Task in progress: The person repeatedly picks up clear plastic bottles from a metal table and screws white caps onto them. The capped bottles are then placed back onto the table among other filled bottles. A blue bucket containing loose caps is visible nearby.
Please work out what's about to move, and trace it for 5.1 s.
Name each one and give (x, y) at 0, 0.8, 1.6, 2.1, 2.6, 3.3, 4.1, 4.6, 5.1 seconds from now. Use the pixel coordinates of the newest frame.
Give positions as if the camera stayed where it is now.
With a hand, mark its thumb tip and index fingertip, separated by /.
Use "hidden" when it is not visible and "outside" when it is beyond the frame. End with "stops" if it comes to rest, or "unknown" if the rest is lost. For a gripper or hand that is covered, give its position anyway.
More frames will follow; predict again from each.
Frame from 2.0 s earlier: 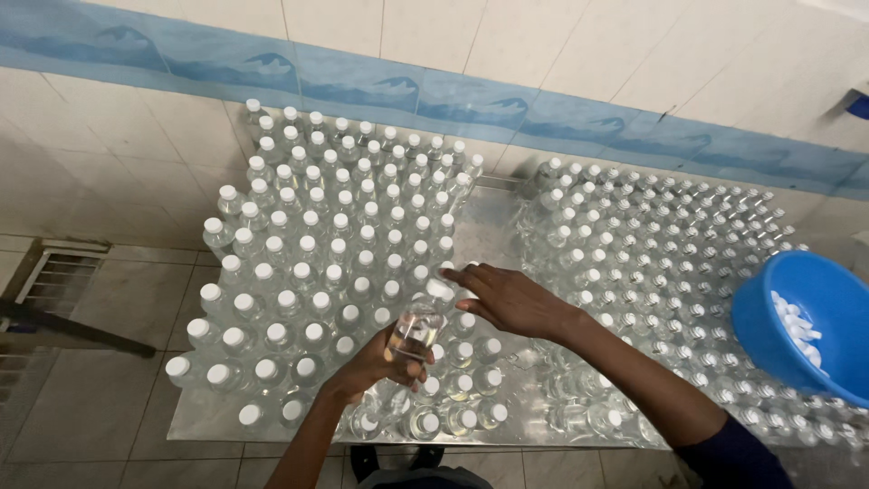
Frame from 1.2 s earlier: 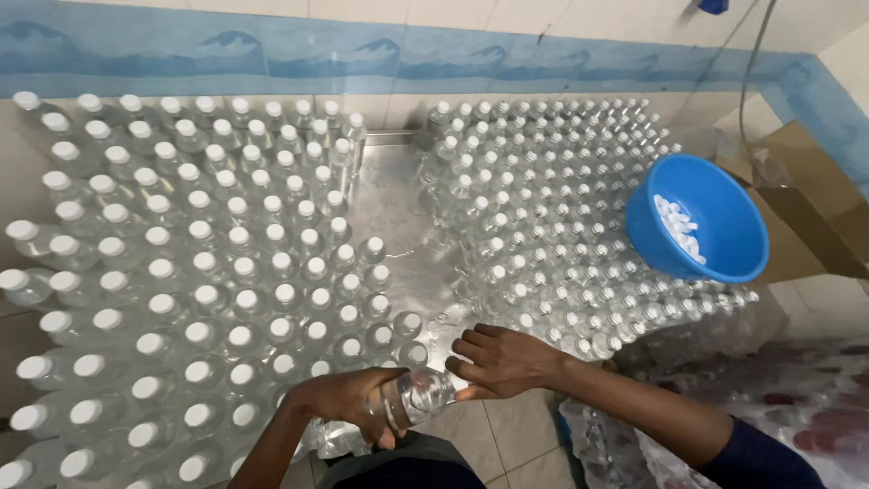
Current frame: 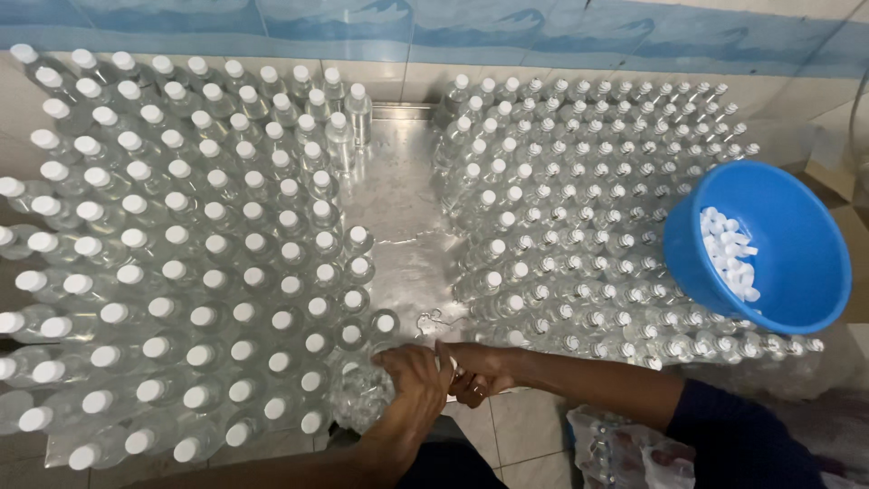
clear bottle with white cap: (387, 384) (457, 235) hidden hidden hidden hidden hidden hidden hidden
clear bottle with white cap: (358, 272) (358, 272) (361, 281) (288, 324) (255, 343) (246, 398) (333, 440) (430, 411) (474, 324)
left hand: (423, 377)/(430, 329) (302, 374)/(255, 332) (307, 387)/(272, 328) (290, 357)/(296, 332) (251, 362)/(268, 347) (218, 470)/(270, 389) (306, 488)/(335, 467) (421, 442)/(425, 405) (444, 349)/(449, 308)
right hand: (428, 339)/(453, 369) (470, 230)/(467, 214) (346, 291)/(350, 268) (298, 265)/(297, 259) (292, 298)/(296, 291) (268, 390)/(306, 360) (390, 428)/(422, 436) (490, 398)/(496, 394) (498, 303)/(489, 308)

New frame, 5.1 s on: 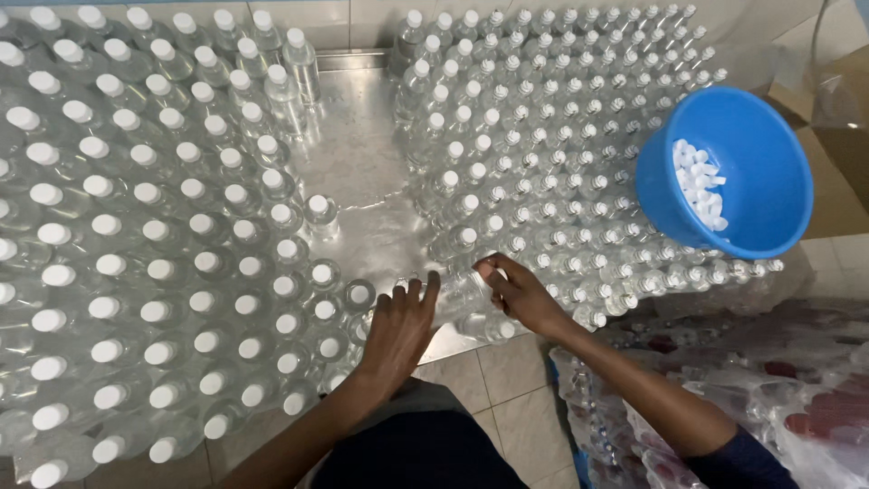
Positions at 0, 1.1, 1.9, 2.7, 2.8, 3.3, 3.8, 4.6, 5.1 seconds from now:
clear bottle with white cap: (320, 219) (314, 216) (213, 341) (199, 339) (198, 337) (211, 415) (279, 448) (414, 407) (480, 352)
left hand: (431, 320)/(432, 278) (280, 377)/(267, 349) (206, 335)/(218, 315) (203, 355)/(206, 320) (214, 369)/(213, 324) (214, 477)/(253, 386) outside/(318, 426) (397, 430)/(419, 386) (456, 372)/(469, 325)
right hand: (483, 268)/(473, 273) (306, 217)/(316, 204) (251, 257)/(261, 258) (242, 302)/(245, 285) (231, 309)/(232, 276) (235, 383)/(264, 348) (336, 430)/(356, 397) (452, 394)/(469, 415) (501, 334)/(491, 327)

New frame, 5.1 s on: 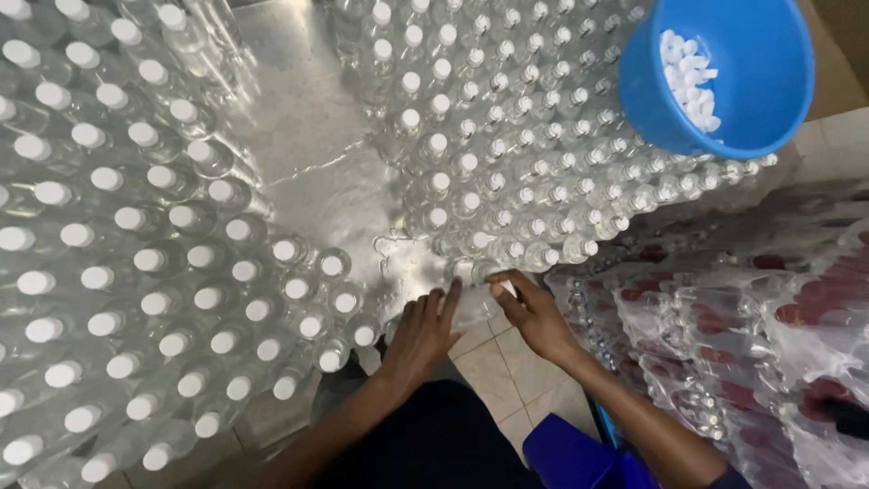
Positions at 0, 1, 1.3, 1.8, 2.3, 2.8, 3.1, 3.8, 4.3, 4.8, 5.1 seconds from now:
clear bottle with white cap: (468, 307) (422, 258) hidden hidden hidden hidden hidden hidden hidden hidden hidden
clear bottle with white cap: (345, 300) (345, 298) (363, 302) (272, 319) (143, 331) (176, 314) (187, 313) (191, 358) (311, 364) (363, 327) (332, 372)
left hand: (447, 329)/(454, 279) (297, 376)/(264, 345) (347, 354)/(287, 306) (274, 324)/(273, 302) (121, 330)/(150, 317) (221, 360)/(163, 305) (197, 351)/(190, 318) (210, 407)/(215, 358) (312, 432)/(329, 369) (351, 391)/(340, 325) (334, 428)/(338, 381)
right hand: (489, 286)/(477, 279) (338, 316)/(336, 289) (347, 318)/(345, 295) (274, 250)/(265, 231) (253, 314)/(252, 298) (215, 327)/(195, 292) (217, 308)/(193, 272) (195, 333)/(166, 293) (339, 358)/(363, 331) (398, 298)/(395, 298) (388, 356)/(395, 321)

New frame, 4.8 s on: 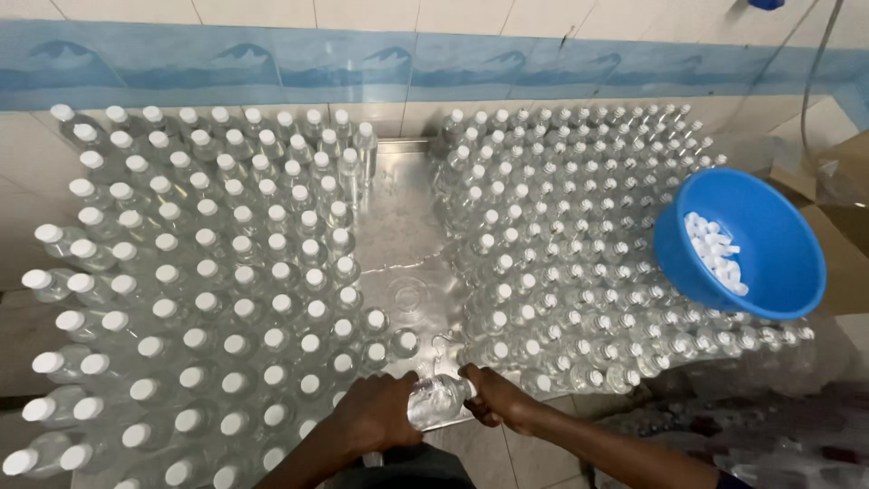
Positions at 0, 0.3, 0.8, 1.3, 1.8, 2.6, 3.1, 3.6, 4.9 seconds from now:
clear bottle with white cap: (428, 403) (408, 424) (432, 358) (454, 287) hidden hidden hidden hidden hidden
clear bottle with white cap: (405, 344) (405, 344) (405, 344) (405, 344) (400, 346) (312, 352) (280, 341) (290, 325) (336, 413)
left hand: (419, 448)/(416, 391) (413, 461)/(414, 430) (429, 345)/(432, 328) (407, 328)/(376, 276) (343, 412)/(316, 374) (325, 362)/(310, 343) (294, 343)/(285, 333) (319, 365)/(294, 337) (333, 475)/(349, 413)
right hand: (466, 379)/(460, 383) (468, 405)/(471, 386) (478, 321)/(474, 327) (462, 280)/(460, 268) (401, 360)/(400, 338) (372, 303)/(362, 287) (388, 334)/(380, 327) (389, 341)/(382, 328) (380, 377)/(380, 355)

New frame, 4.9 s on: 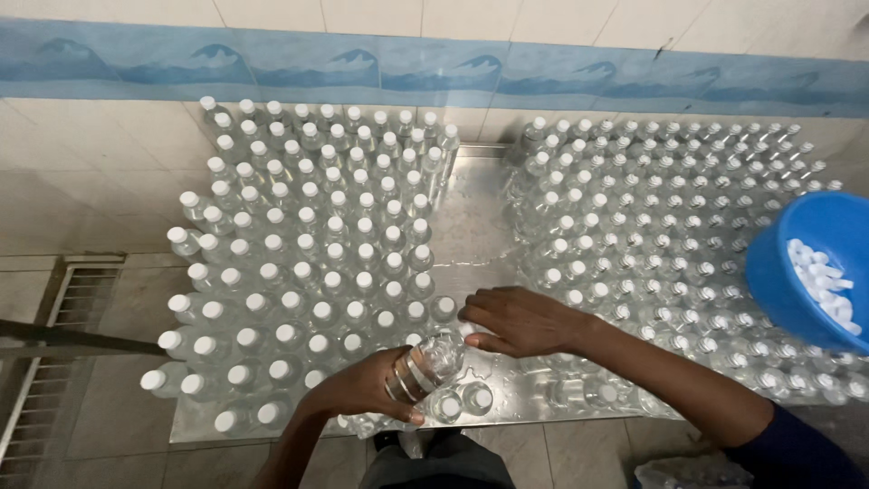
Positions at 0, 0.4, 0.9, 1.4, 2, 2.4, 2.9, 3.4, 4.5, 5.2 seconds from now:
clear bottle with white cap: (421, 369) (462, 371) (487, 414) (528, 452) (571, 423) (569, 380) (565, 378) hidden hidden hidden
clear bottle with white cap: (477, 398) (477, 398) (477, 398) (477, 398) (477, 398) (477, 398) (477, 398) (492, 401) (335, 340) (358, 356)
left hand: (424, 417)/(435, 370) (459, 425)/(474, 376) (465, 456)/(482, 429) (496, 482)/(519, 443) (550, 475)/(561, 407) (538, 394)/(531, 357) (526, 423)/(527, 383) (486, 444)/(472, 414) (337, 336)/(344, 323) (339, 402)/(375, 356)
right hand: (470, 338)/(468, 322) (518, 356)/(504, 319) (529, 404)/(530, 378) (565, 443)/(584, 473) (597, 433)/(599, 422) (563, 390)/(572, 378) (552, 394)/(566, 371) (492, 406)/(495, 391) (418, 345)/(415, 336) (394, 340)/(390, 306)

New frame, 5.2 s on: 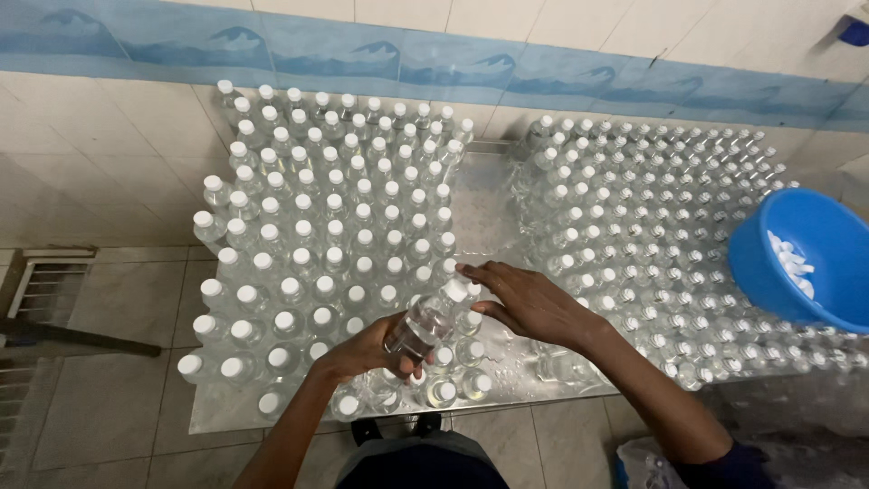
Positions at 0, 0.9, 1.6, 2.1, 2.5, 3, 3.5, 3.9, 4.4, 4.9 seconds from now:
clear bottle with white cap: (421, 330) (519, 429) (525, 365) (537, 228) (534, 219) hidden hidden hidden hidden hidden
clear bottle with white cap: (466, 295) (466, 295) (466, 295) (466, 295) (466, 295) (481, 290) (434, 292) (386, 301) (410, 289) (449, 334)
left hand: (415, 371)/(435, 331) (514, 440)/(525, 454) (557, 357)/(575, 327) (506, 276)/(490, 221) (430, 366)/(392, 329) (466, 337)/(438, 298) (457, 297)/(447, 285) (398, 295)/(399, 295) (430, 323)/(422, 297) (461, 366)/(455, 335)
right hand: (474, 308)/(464, 279) (592, 451)/(593, 410) (572, 337)/(608, 378) (536, 211)/(539, 204) (527, 224)/(526, 212) (486, 291)/(479, 276) (461, 231)/(450, 221) (462, 249)/(450, 248) (456, 254)/(442, 226) (494, 296)/(514, 312)

